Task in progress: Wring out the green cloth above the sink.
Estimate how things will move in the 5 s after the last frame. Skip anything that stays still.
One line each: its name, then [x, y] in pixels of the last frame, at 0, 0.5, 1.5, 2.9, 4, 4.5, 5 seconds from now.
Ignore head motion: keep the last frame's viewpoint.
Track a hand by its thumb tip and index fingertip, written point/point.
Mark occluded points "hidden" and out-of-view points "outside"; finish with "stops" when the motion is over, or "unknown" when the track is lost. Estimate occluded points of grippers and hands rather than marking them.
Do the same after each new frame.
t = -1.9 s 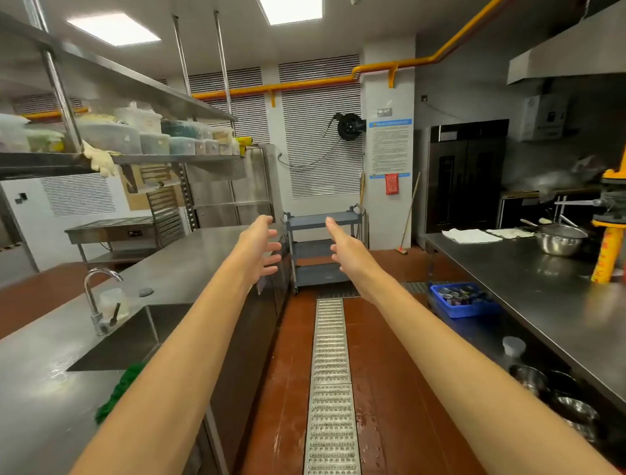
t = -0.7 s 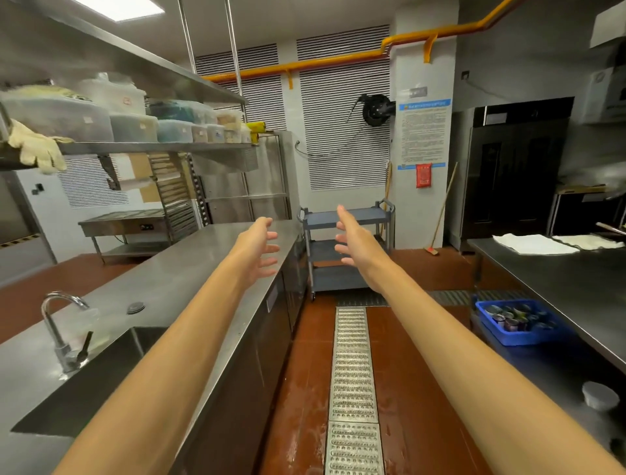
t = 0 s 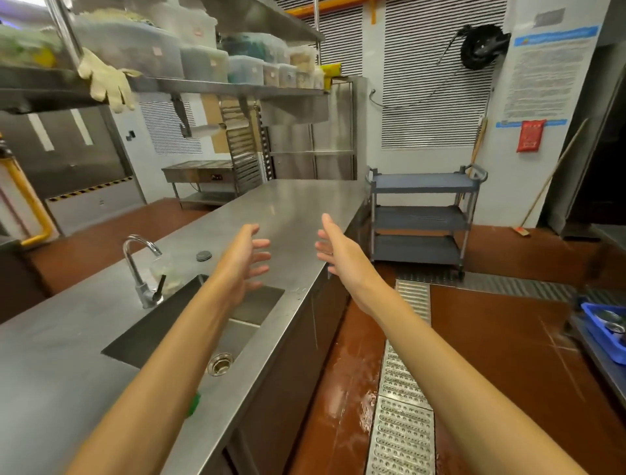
green cloth: [193, 404] [193, 404] [193, 404] [154, 404] [179, 305] [217, 278] [223, 291]
left hand: [258, 229]/[275, 246] [136, 257]/[158, 267] [104, 321]/[119, 324] [130, 390]/[126, 386] [157, 313]/[157, 298] [214, 270]/[210, 255] [224, 264]/[222, 252]
right hand: [323, 216]/[314, 232] [200, 227]/[194, 238] [157, 291]/[154, 298] [139, 366]/[134, 360] [199, 271]/[193, 262] [220, 292]/[228, 253] [212, 279]/[210, 272]

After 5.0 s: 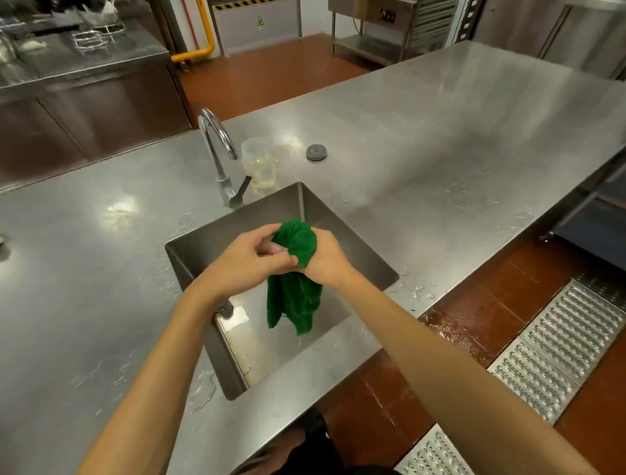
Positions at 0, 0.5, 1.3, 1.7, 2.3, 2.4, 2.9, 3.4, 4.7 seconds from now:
green cloth: [294, 274] [263, 211] [271, 186] [270, 185] [268, 189] [267, 190] [263, 190] [285, 200] [261, 179]
left hand: [299, 260]/[304, 233] [250, 219]/[286, 249] [263, 190]/[271, 196] [264, 182]/[264, 188] [262, 193]/[262, 193] [260, 195]/[260, 194] [266, 183]/[259, 195] [260, 222]/[269, 247] [280, 192]/[275, 190]
right hand: [279, 258]/[281, 244] [256, 208]/[265, 202] [281, 232]/[271, 183] [277, 218]/[275, 184] [275, 222]/[282, 207] [274, 223]/[280, 207] [273, 225]/[280, 194] [293, 202]/[294, 201] [286, 207]/[291, 198]

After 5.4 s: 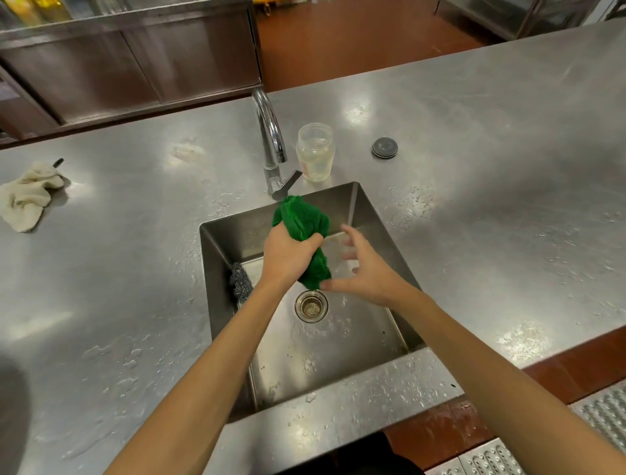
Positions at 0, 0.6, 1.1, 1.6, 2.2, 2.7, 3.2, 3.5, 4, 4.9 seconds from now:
green cloth: [306, 238] [327, 250] [312, 264] [319, 279] [318, 252] [304, 228] [312, 229] [303, 229] [305, 225] [295, 214]
left hand: [321, 239]/[312, 240] [358, 276]/[306, 199] [329, 270]/[313, 239] [339, 276]/[330, 230] [307, 235]/[317, 255] [314, 217]/[305, 210] [325, 223]/[323, 207] [321, 207]/[306, 198] [303, 206]/[310, 210] [307, 198]/[307, 174]
right hand: [316, 281]/[332, 230] [325, 212]/[323, 224] [327, 231]/[331, 202] [341, 250]/[323, 219] [350, 240]/[351, 220] [310, 246]/[324, 235] [319, 277]/[325, 265] [312, 266]/[314, 253] [330, 239]/[325, 189] [312, 267]/[322, 250]

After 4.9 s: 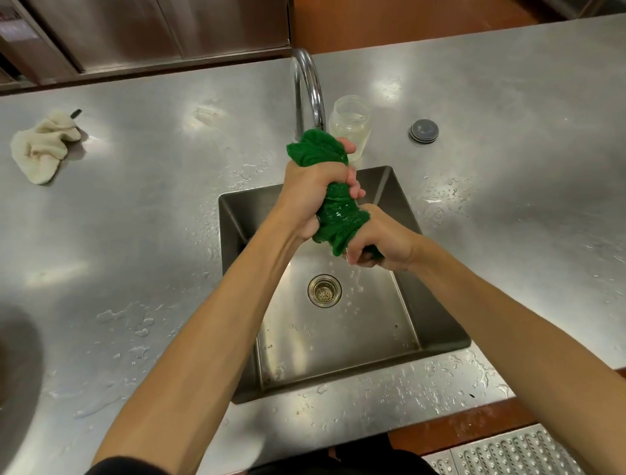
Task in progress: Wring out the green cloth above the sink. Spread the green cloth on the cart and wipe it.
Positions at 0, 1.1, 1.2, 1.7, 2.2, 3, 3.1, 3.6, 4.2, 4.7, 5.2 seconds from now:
green cloth: [335, 201] [336, 214] [338, 209] [351, 195] [354, 201] [337, 210] [349, 210] [543, 258] outside outside outside
left hand: [351, 184]/[354, 156] [339, 202]/[338, 201] [344, 199]/[338, 196] [352, 193]/[351, 162] [356, 188]/[357, 158] [315, 179]/[327, 176] [321, 189]/[331, 174] [529, 234]/[528, 230] outside outside unknown
right hand: [347, 262]/[361, 245] [354, 223]/[372, 166] [347, 226]/[373, 172] [338, 245]/[346, 237] [357, 261]/[353, 242] [369, 204]/[361, 213] [392, 204]/[386, 213] outside/[620, 244] outside unknown

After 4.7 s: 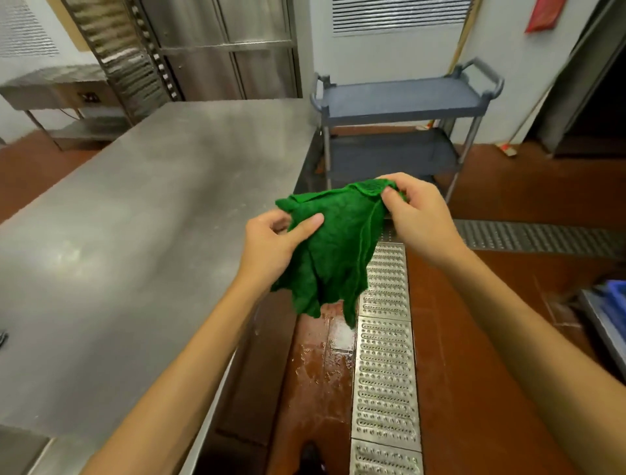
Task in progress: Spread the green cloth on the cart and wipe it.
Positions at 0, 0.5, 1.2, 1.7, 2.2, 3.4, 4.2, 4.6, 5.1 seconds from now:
green cloth: [333, 245] [371, 185] [394, 120] [420, 88] [424, 70] [401, 57] [399, 49] [388, 51] [361, 31]
left hand: [321, 221]/[315, 223] [368, 139]/[363, 139] [392, 99]/[393, 78] [425, 62]/[427, 53] [427, 63]/[422, 61] [393, 38]/[397, 36] [389, 40]/[384, 36] [364, 40]/[366, 38] [339, 24]/[341, 20]
right hand: [387, 188]/[369, 186] [418, 119]/[407, 127] [445, 88]/[437, 77] [419, 67]/[415, 51] [436, 47]/[427, 40] [417, 53]/[406, 48] [404, 46]/[410, 44] [403, 48]/[403, 41] [387, 23]/[382, 21]

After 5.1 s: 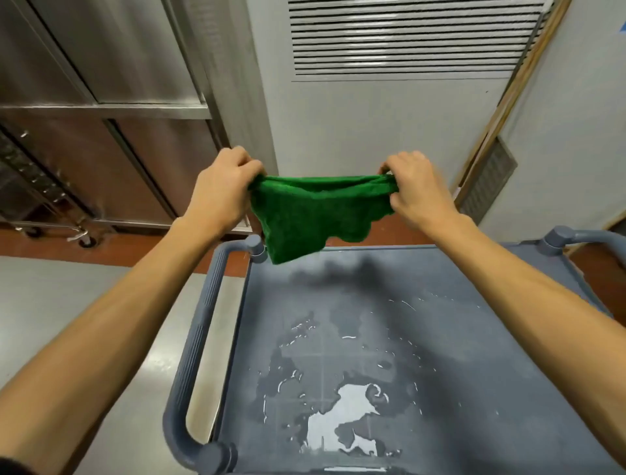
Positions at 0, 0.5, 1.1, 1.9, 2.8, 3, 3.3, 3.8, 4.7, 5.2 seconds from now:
green cloth: [321, 211] [319, 281] [318, 288] [320, 354] [321, 409] [325, 417] [330, 438] [342, 472] [387, 346] [430, 208]
left hand: [249, 188]/[256, 175] [270, 314]/[277, 304] [277, 331]/[285, 310] [269, 400]/[277, 382] [273, 464]/[273, 444] [266, 464]/[262, 470] [270, 463]/[269, 473] outside/[294, 456] [320, 303]/[321, 309] [367, 199]/[379, 190]
right hand: [405, 189]/[389, 177] [375, 315]/[356, 291] [367, 333]/[351, 304] [382, 416]/[355, 377] [394, 470]/[368, 421] [400, 471]/[370, 423] outside/[377, 430] outside/[385, 461] [465, 317]/[454, 318] [508, 208]/[498, 196]

